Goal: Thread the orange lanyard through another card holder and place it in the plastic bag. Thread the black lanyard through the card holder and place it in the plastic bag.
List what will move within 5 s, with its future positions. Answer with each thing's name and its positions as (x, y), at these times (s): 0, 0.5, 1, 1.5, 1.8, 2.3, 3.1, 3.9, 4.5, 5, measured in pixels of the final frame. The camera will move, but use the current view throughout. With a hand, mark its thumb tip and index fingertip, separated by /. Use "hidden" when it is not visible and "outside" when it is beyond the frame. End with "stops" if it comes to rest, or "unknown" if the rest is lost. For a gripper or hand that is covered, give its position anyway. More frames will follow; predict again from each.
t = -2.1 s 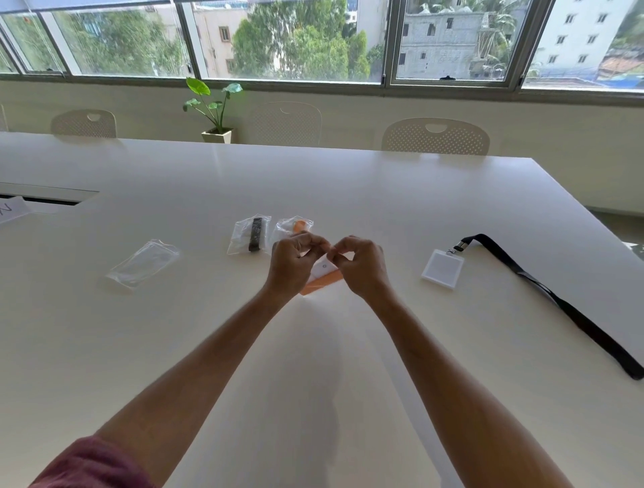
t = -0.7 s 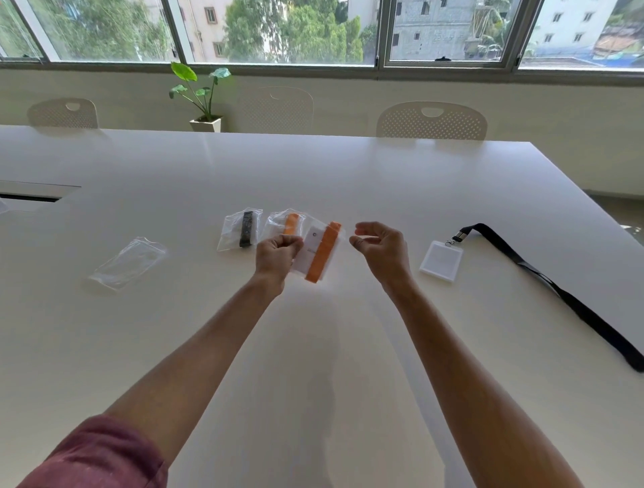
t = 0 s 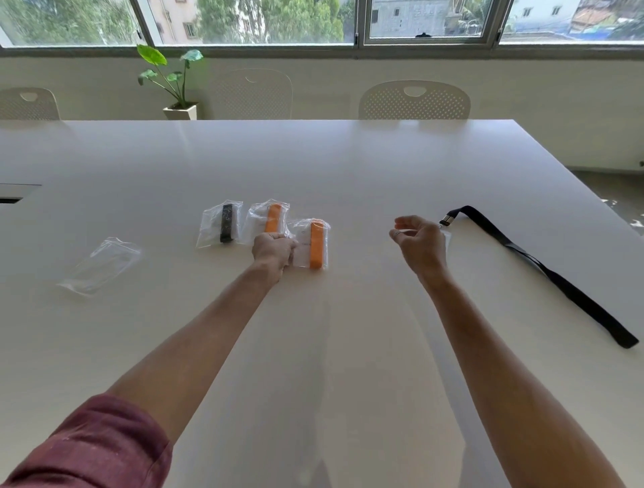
bagged card holder with orange lanyard: (310, 244) (307, 251) (317, 273) stops
card holder with black lanyard: (444, 241) (426, 244) (422, 256) (394, 268) (373, 274) (376, 272) (359, 279) (354, 266) (352, 241) (343, 238)
left hand: (297, 245)/(292, 241) (329, 253)/(315, 232) (384, 285)/(369, 256) (394, 294)/(367, 257) (394, 297)/(365, 245) (391, 297)/(352, 236) (353, 307)/(335, 236) (336, 298)/(333, 227) (343, 271)/(326, 206) (327, 261)/(316, 200)
right hand: (392, 232)/(394, 224) (411, 252)/(420, 241) (397, 260)/(418, 253) (383, 272)/(392, 262) (377, 260)/(374, 257) (387, 258)/(364, 250) (371, 270)/(355, 262) (369, 248)/(363, 255) (352, 272)/(344, 283) (339, 270)/(338, 289)

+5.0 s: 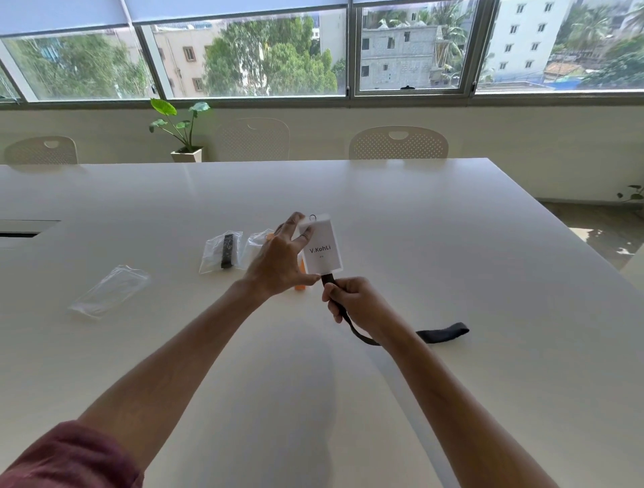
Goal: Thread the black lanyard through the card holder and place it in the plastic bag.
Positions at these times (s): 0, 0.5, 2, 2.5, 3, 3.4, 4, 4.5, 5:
card holder with black lanyard: (321, 248) (331, 264) (352, 270) (323, 253) (310, 250) (303, 255) (331, 272) (324, 277) (321, 281)
left hand: (317, 280)/(307, 226) (324, 296)/(320, 248) (345, 307)/(335, 248) (329, 282)/(307, 232) (311, 280)/(292, 230) (301, 288)/(291, 237) (324, 304)/(316, 251) (319, 311)/(310, 253) (313, 317)/(306, 258)
right hand: (327, 287)/(326, 303) (340, 248)/(332, 264) (360, 259)/(344, 263) (350, 268)/(322, 288) (335, 280)/(319, 297) (322, 290)/(318, 295) (335, 257)/(334, 262) (325, 262)/(322, 245) (324, 254)/(320, 252)

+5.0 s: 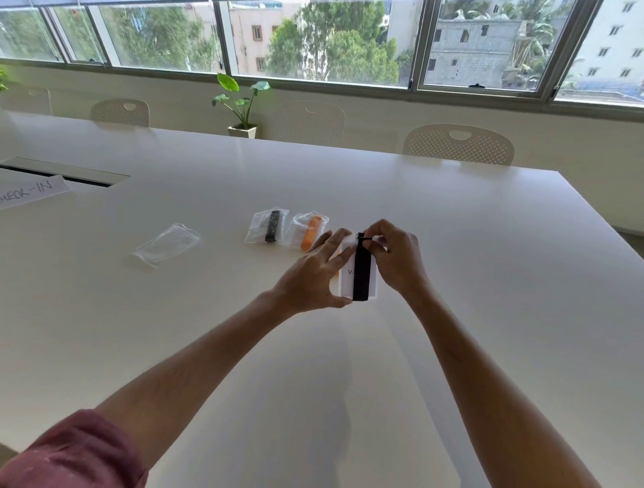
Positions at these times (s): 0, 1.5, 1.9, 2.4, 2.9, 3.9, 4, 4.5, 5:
card holder with black lanyard: (360, 269) (252, 248) (242, 250) (244, 247) (241, 214) (213, 213) (211, 214) (203, 215) (193, 228)
clear plastic bag: (166, 244) (166, 244) (173, 240) (181, 240) (197, 226) (217, 217) (217, 216) (210, 215) (200, 226)
left hand: (347, 302)/(350, 244) (206, 259)/(180, 218) (188, 248)/(157, 227) (195, 248)/(177, 231) (206, 241)/(193, 207) (228, 233)/(212, 196) (229, 232)/(212, 195) (227, 222)/(210, 187) (195, 198)/(194, 197)
right hand: (367, 243)/(364, 240) (263, 226)/(256, 225) (254, 230)/(250, 228) (255, 230)/(251, 225) (264, 199)/(262, 195) (240, 199)/(239, 192) (236, 202)/(235, 196) (220, 210)/(216, 203) (220, 212)/(214, 208)

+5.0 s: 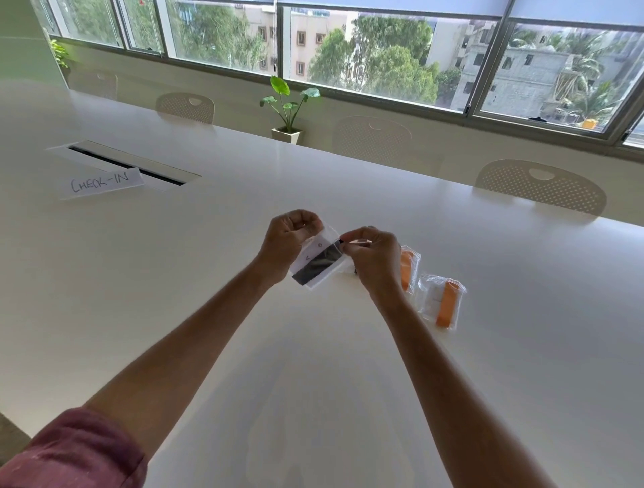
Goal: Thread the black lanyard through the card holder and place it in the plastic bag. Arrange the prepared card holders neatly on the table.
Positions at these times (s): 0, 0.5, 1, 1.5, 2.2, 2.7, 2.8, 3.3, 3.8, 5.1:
card holder with black lanyard: (317, 262) (320, 270) (348, 297) (349, 312) (351, 317) stops
clear plastic bag: (316, 258) (319, 265) (340, 294) (341, 308) (343, 316) stops
bagged card holder with black lanyard: (359, 255) (359, 255) (359, 255) (359, 255) (359, 255) (360, 249) (360, 248) (363, 250) (366, 247) (357, 294)
bagged card holder with orange lanyard: (402, 270) (402, 270) (402, 270) (402, 270) (402, 270) (406, 252) (405, 251) (402, 245) (417, 245) (440, 298)
left hand: (316, 227)/(320, 228) (311, 233)/(317, 233) (325, 269)/(326, 272) (327, 284)/(326, 286) (327, 262)/(327, 263) (345, 253)/(338, 253) (348, 255)/(339, 252) (354, 262)/(339, 257) (353, 258)/(353, 247) (344, 290)/(338, 288)
right hand: (342, 246)/(339, 241) (343, 256)/(348, 242) (365, 274)/(371, 261) (364, 287)/(372, 276) (405, 273)/(407, 265) (402, 270)/(416, 261) (403, 272)/(417, 264) (397, 269)/(415, 261) (411, 261)/(431, 258) (439, 296)/(448, 298)

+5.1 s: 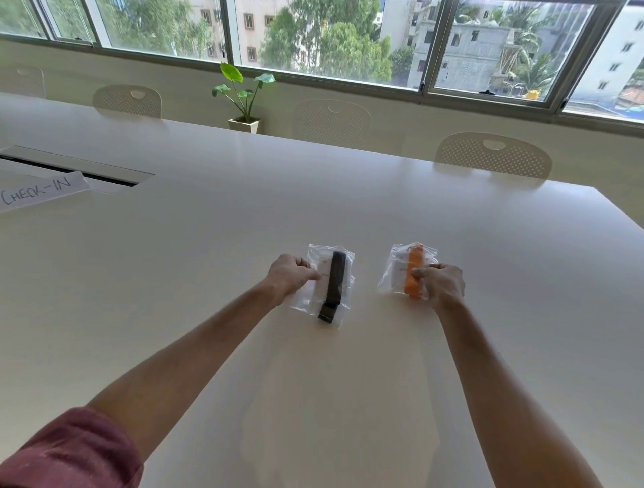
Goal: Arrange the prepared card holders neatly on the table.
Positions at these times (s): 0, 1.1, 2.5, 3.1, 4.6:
bagged card holder with orange lanyard: hidden hidden (174, 263) (74, 221) (63, 225)
card holder with black lanyard: (328, 306) (335, 313) (149, 286) (42, 236) (12, 235)
clear plastic bag: (319, 308) (325, 315) (141, 292) (35, 242) (7, 235)
bagged card holder with black lanyard: (330, 277) (335, 291) (119, 263) (2, 214) outside
bagged card holder with orange lanyard: (409, 270) (379, 290) (164, 248) (58, 205) (91, 209)
left hand: (318, 275)/(312, 275) (329, 293)/(323, 292) (120, 274)/(110, 272) (14, 226)/(7, 225) outside
right hand: (410, 269)/(419, 270) (384, 292)/(386, 292) (179, 248)/(173, 249) (81, 208)/(76, 211) (116, 214)/(118, 210)

